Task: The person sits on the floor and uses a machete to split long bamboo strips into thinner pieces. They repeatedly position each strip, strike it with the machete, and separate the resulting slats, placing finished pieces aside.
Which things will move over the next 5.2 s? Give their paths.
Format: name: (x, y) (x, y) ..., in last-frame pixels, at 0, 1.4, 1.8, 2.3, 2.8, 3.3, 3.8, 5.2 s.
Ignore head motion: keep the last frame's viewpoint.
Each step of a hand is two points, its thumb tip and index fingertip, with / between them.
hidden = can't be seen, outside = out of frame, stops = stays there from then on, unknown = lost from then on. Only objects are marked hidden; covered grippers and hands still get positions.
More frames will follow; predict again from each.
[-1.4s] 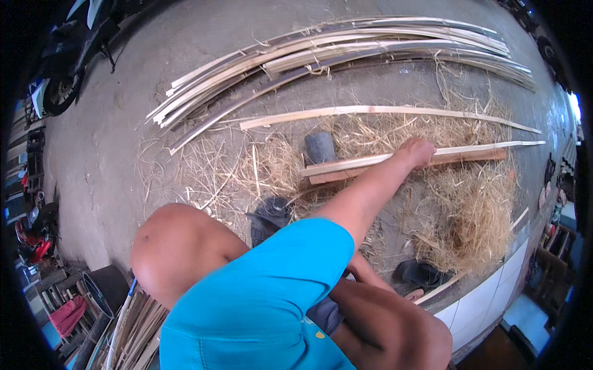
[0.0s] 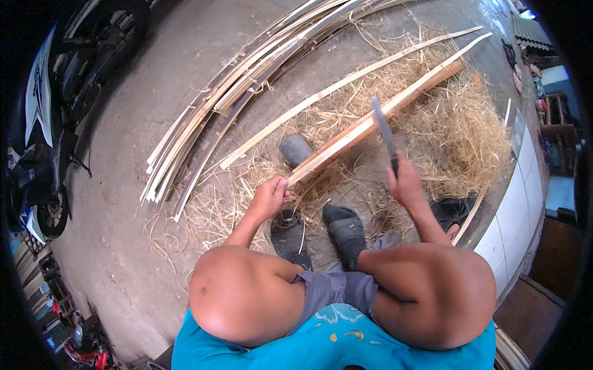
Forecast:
long pale bamboo strip: (382, 114) (367, 124) (352, 122) (368, 125) (363, 123) (369, 126) (368, 131) (344, 140)
machete with black handle: (386, 137) (321, 174) (312, 180) (360, 149) (325, 175) (366, 143) (428, 125) (329, 171)
left hand: (289, 184)/(289, 188) (281, 191)/(271, 192) (280, 187)/(277, 203) (276, 185)/(278, 203) (269, 201)/(267, 216) (274, 202)/(269, 206) (272, 200)/(267, 207) (270, 203)/(262, 207)
right hand: (386, 177)/(390, 161) (378, 162)/(381, 154) (355, 178)/(357, 172) (356, 185)/(356, 177) (363, 179)/(365, 174) (373, 171)/(376, 166) (412, 144)/(414, 145) (383, 172)/(385, 165)

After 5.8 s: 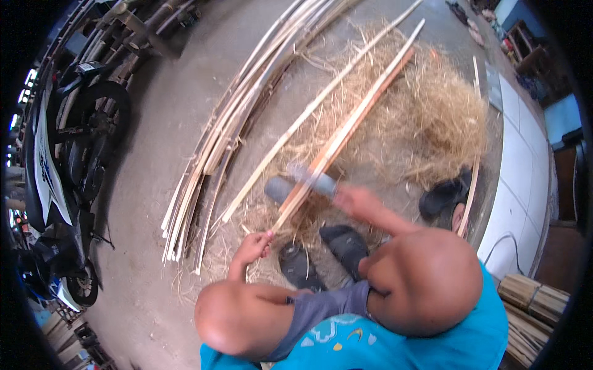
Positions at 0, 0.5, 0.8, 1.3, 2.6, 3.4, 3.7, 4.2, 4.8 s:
long pale bamboo strip: (315, 170) (308, 182) (302, 181) (300, 193) (304, 193) (302, 198) (292, 207) (287, 212) (288, 217)
machete with black handle: (320, 182) (316, 197) (345, 148) (304, 217) (386, 123) (332, 178) (346, 157) (356, 142) (338, 167)
left hand: (270, 235)/(271, 248) (277, 230)/(271, 230) (279, 229)/(278, 237) (273, 227)/(274, 243) (279, 229)/(277, 235) (265, 247)/(266, 261) (271, 240)/(268, 243) (276, 232)/(276, 240) (275, 224)/(279, 237)
right hand: (349, 187)/(349, 179) (352, 198)/(353, 191) (373, 166)/(376, 161) (340, 199)/(340, 187) (384, 152)/(386, 150) (364, 176)/(365, 167) (362, 182)/(361, 173) (376, 168)/(378, 159) (351, 185)/(352, 173)

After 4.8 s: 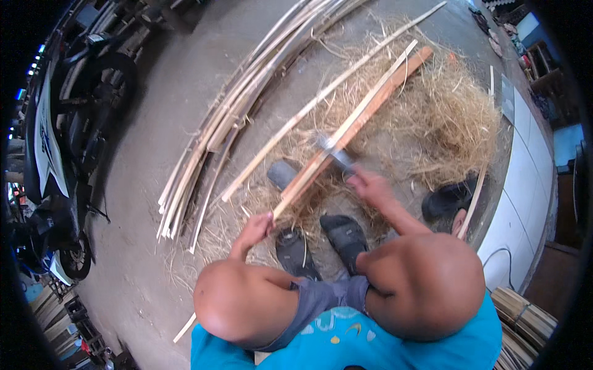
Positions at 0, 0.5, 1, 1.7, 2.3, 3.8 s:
long pale bamboo strip: (284, 204) (286, 204) (280, 210) (277, 218) (271, 225) (270, 217)
machete with black handle: (339, 157) (335, 162) (302, 202) (338, 157) (375, 128) (338, 160)
left hand: (272, 211)/(275, 225) (261, 230)/(262, 242) (279, 213)/(273, 218) (262, 232)/(263, 245) (258, 236)/(260, 242) (266, 225)/(268, 238)
right hand: (351, 177)/(353, 164) (363, 166)/(364, 154) (340, 202)/(341, 189) (349, 186)/(350, 173) (378, 149)/(382, 142) (359, 173)/(360, 156)

